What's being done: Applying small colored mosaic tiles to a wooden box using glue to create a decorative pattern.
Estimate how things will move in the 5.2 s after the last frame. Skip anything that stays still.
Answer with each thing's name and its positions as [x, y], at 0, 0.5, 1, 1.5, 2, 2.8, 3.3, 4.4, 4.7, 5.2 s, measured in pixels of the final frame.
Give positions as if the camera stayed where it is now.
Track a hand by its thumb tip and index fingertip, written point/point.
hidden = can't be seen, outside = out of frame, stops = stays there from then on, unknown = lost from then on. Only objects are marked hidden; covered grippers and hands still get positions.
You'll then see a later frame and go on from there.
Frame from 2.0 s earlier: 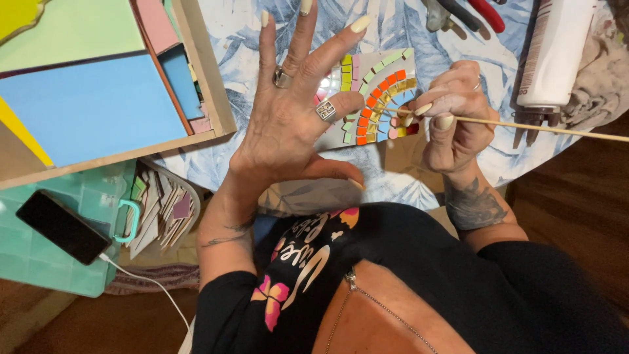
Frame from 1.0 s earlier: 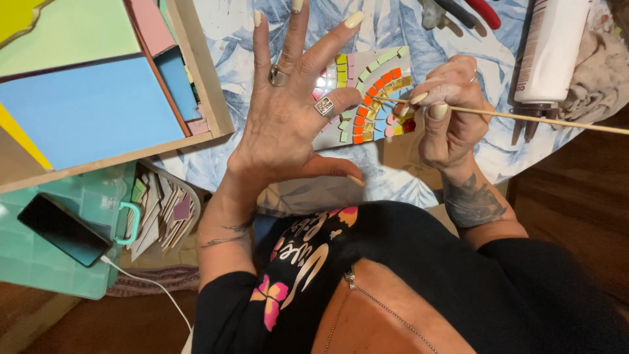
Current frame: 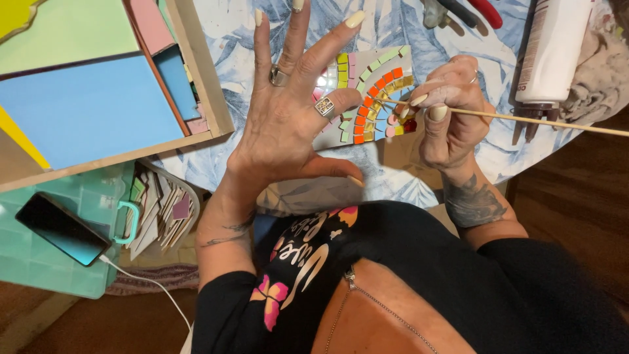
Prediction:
long wooden skewer: [501, 116] [501, 116] [513, 109] [516, 106] [514, 107] [515, 114] [512, 115] [512, 115] [512, 115] [522, 107]
left hand: [365, 188]/[363, 99] [366, 188]/[361, 99] [385, 177]/[366, 86] [390, 168]/[367, 90] [386, 169]/[368, 88] [386, 172]/[368, 90] [387, 172]/[368, 91] [386, 172]/[363, 92] [386, 171]/[364, 90] [390, 171]/[382, 75]
right hand: [439, 105]/[423, 102] [443, 106]/[425, 102] [455, 96]/[434, 92] [450, 94]/[430, 90] [447, 94]/[430, 92] [450, 102]/[434, 99] [446, 105]/[430, 101] [448, 102]/[432, 99] [450, 100]/[432, 99] [456, 91]/[437, 87]

